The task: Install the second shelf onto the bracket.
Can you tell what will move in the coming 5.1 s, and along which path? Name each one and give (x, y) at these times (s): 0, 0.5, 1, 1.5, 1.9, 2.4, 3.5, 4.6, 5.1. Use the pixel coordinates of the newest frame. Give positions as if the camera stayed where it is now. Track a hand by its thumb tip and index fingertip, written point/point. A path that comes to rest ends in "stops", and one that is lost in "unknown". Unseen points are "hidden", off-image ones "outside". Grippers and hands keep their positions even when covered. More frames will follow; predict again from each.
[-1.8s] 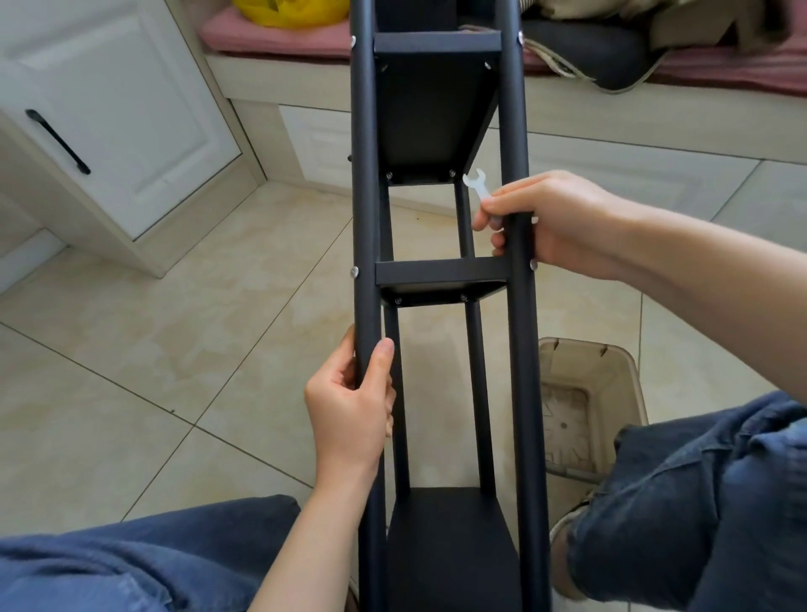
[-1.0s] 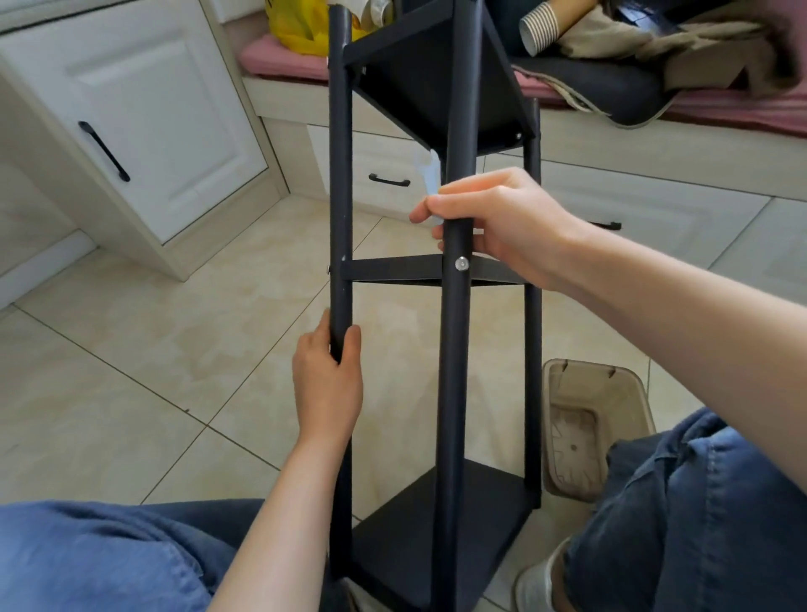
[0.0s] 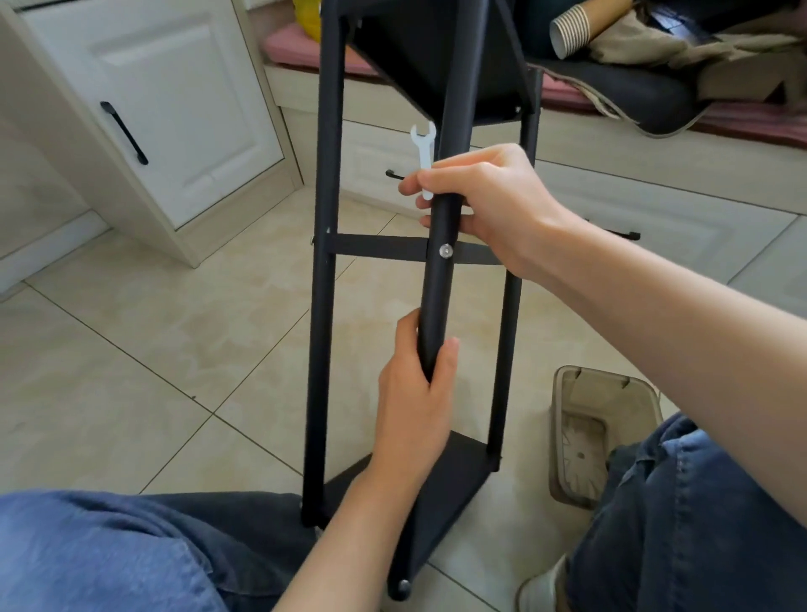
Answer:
black three-tier shelf rack: (422, 250) (430, 261) (448, 275) (445, 271) (448, 271) (454, 272) (414, 270) (423, 267) (416, 268)
small silver wrench: (425, 158) (435, 176) (473, 194) (518, 256) (455, 313) (433, 282) (388, 273) hidden (384, 276)
left hand: (452, 336)/(449, 319) (448, 346)/(435, 325) (461, 345)/(457, 339) (450, 329)/(450, 323) (442, 321)/(444, 309) (409, 312)/(412, 298) (372, 315)/(373, 294) (372, 314)/(377, 295) (365, 311)/(363, 293)
right hand: (421, 185)/(408, 194) (429, 204)/(418, 209) (465, 220)/(453, 230) (503, 268)/(487, 274) (445, 321)/(438, 324) (426, 292)/(413, 298) (383, 283)/(368, 297) (383, 278)/(372, 291) (380, 288)/(372, 305)

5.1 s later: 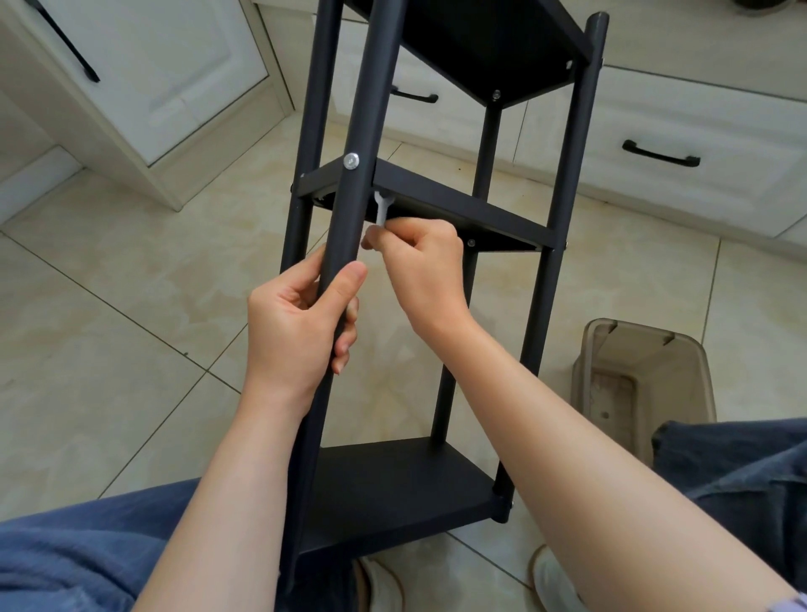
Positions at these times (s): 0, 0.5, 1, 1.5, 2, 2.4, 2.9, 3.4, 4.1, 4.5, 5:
black three-tier shelf rack: (422, 202) (418, 193) (426, 195) (427, 198) (424, 194) (427, 191) (424, 197) (424, 205) (446, 218) (462, 221) (444, 206)
small silver wrench: (381, 213) (374, 203) (374, 193) (374, 206) (380, 206) (372, 197) (405, 223) (437, 248) (591, 219) (596, 202) (644, 39)
left hand: (354, 262)/(352, 237) (350, 260)/(351, 234) (352, 256)/(354, 235) (351, 254)/(354, 237) (351, 255)/(354, 240) (354, 254)/(358, 235) (349, 256)/(352, 242) (350, 259)/(354, 241) (378, 300)/(369, 270) (367, 292)/(345, 257) (288, 294)/(295, 324)
right hand: (377, 230)/(366, 253) (372, 219)/(367, 248) (368, 210)/(354, 231) (370, 223)/(365, 251) (380, 223)/(380, 252) (370, 211)/(356, 238) (360, 209)/(352, 228) (426, 263)/(420, 286) (578, 243)/(574, 240) (588, 220)/(579, 233) (618, 76)/(585, 92)

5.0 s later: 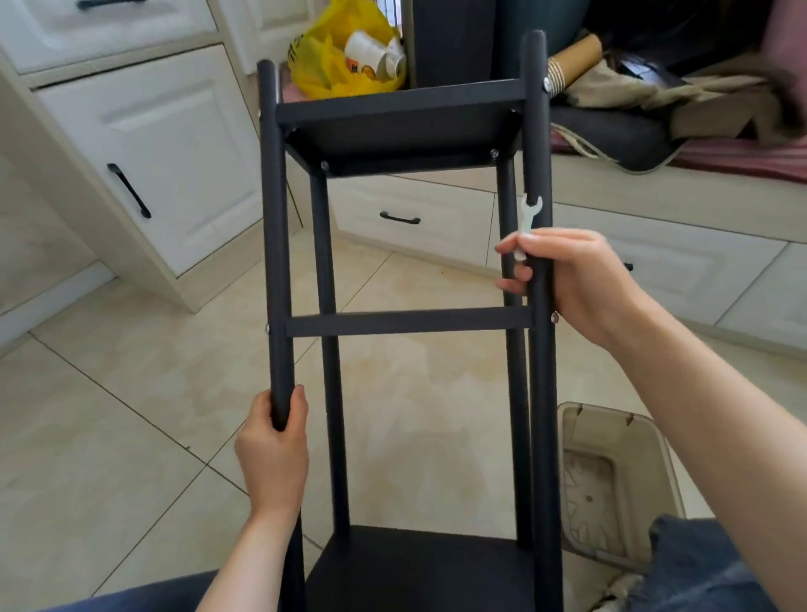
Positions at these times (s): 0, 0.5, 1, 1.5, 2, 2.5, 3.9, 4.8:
black three-tier shelf rack: (414, 321) (419, 326) (411, 310) (408, 331) (413, 324) (400, 306) (433, 346) (441, 351)
small silver wrench: (526, 225) (488, 201) (424, 209) (362, 234) (362, 215) (433, 285) (412, 365) (407, 367)
left hand: (295, 388)/(300, 413) (316, 401)/(302, 377) (414, 343)/(409, 316) (443, 370)/(401, 301) (435, 406)/(426, 407) (398, 379)/(393, 388) (391, 393)/(404, 424) (382, 395)/(408, 433)
right hand: (516, 243)/(496, 252) (479, 226)/(459, 243) (415, 229)/(394, 246) (353, 256)/(337, 275) (357, 238)/(337, 248) (428, 304)/(422, 319) (415, 376)/(407, 396) (409, 368)/(411, 397)

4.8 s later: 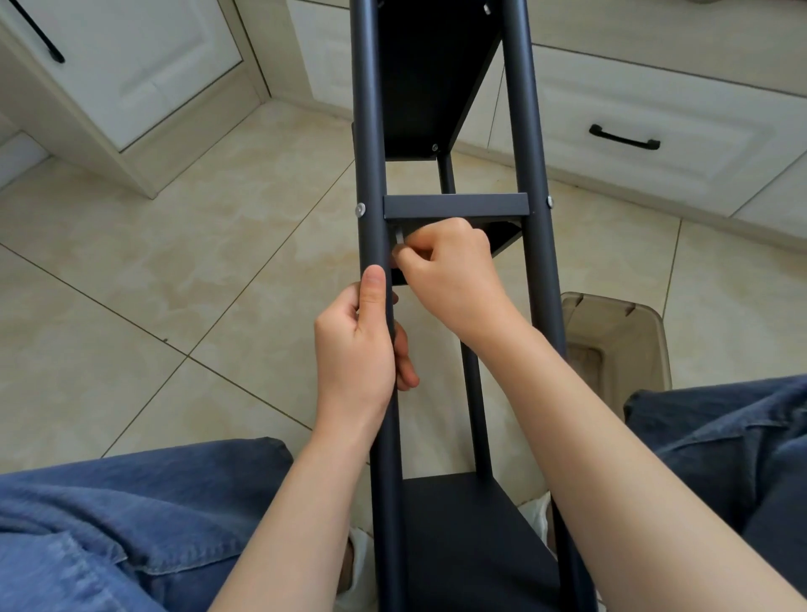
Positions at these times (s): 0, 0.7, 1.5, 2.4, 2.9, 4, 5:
black three-tier shelf rack: (444, 212) (447, 221) (451, 214) (463, 224) (458, 216) (459, 222) (451, 208)
small silver wrench: (400, 238) (395, 236) (407, 241) (406, 235) (412, 242) (397, 235) (553, 107)
left hand: (369, 265)/(401, 311) (375, 265)/(405, 307) (375, 265)/(404, 304) (388, 269)/(411, 310) (375, 266)/(399, 318) (378, 270)/(401, 314) (385, 261)/(397, 310)
right hand: (402, 239)/(404, 274) (395, 247)/(395, 278) (409, 243)/(412, 280) (403, 247)/(397, 279) (412, 256)/(419, 289) (393, 248)/(396, 277) (549, 152)/(540, 181)

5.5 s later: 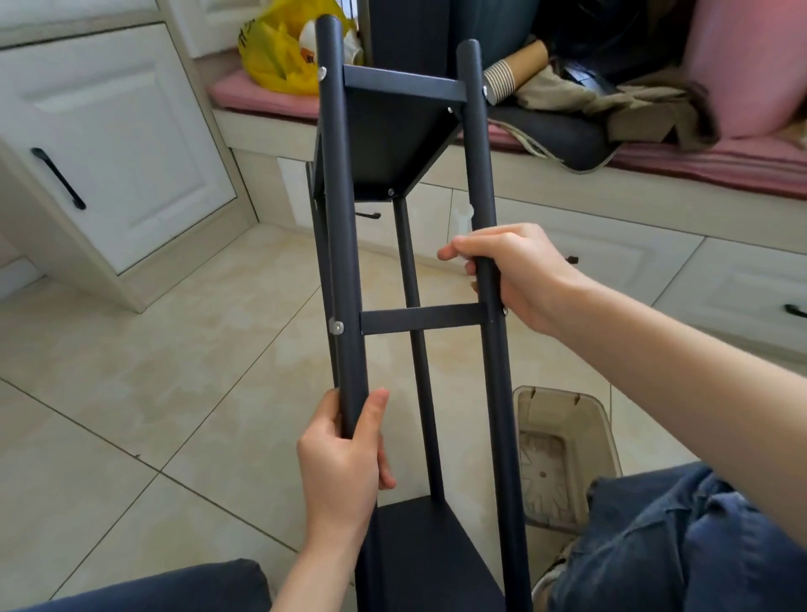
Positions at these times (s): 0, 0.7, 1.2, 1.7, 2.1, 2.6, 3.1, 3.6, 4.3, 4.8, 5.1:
black three-tier shelf rack: (410, 319) (405, 291) (400, 287) (420, 272) (438, 258) (447, 260) (443, 261) (452, 264) (436, 234) (441, 185) (437, 129)
small silver wrench: (464, 227) (476, 242) (451, 263) (492, 291) (543, 391) (561, 422) (548, 494) stops
left hand: (378, 392)/(379, 408) (356, 379)/(357, 391) (382, 301)/(312, 252) (371, 201)/(370, 200) (414, 183)/(405, 174) (429, 188)/(417, 180) (427, 187)/(416, 177) (456, 197)/(446, 184) (354, 177)/(335, 184) (316, 92)/(321, 104) (322, 53)/(326, 66)
right hand: (452, 243)/(439, 259) (461, 249)/(451, 261) (440, 272)/(431, 277) (492, 307)/(490, 318) (558, 397)/(573, 410) (593, 427)/(581, 422) (544, 371)/(561, 390) (492, 165)/(477, 171) (487, 121)/(477, 118) (517, 50)/(508, 63) (514, 17)/(513, 39)

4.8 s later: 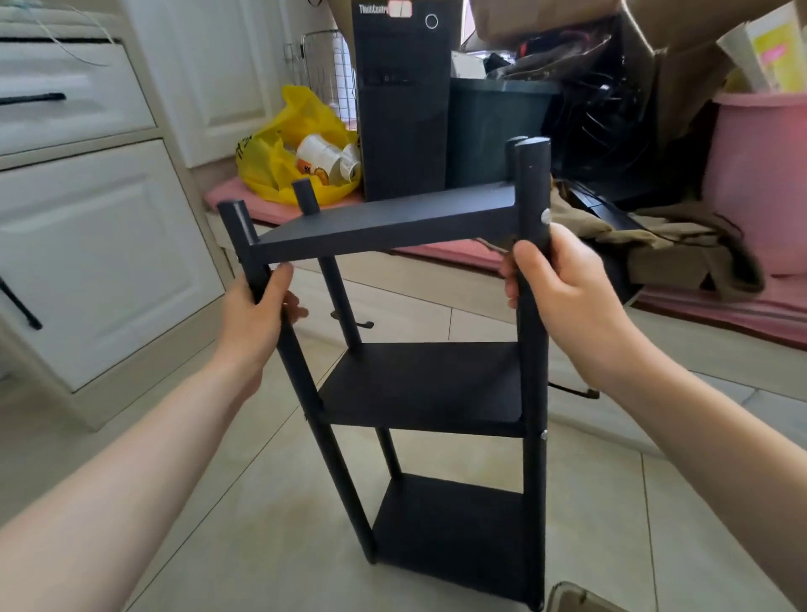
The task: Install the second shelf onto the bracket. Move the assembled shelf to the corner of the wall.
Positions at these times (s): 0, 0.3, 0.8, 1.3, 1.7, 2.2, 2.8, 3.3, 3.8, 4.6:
black three-tier shelf rack: (426, 385) (423, 312) outside hidden hidden hidden hidden hidden hidden hidden
left hand: (280, 259)/(287, 270) (292, 213)/(296, 228) outside unknown
right hand: (520, 243)/(509, 256) (515, 190)/(514, 212) outside unknown

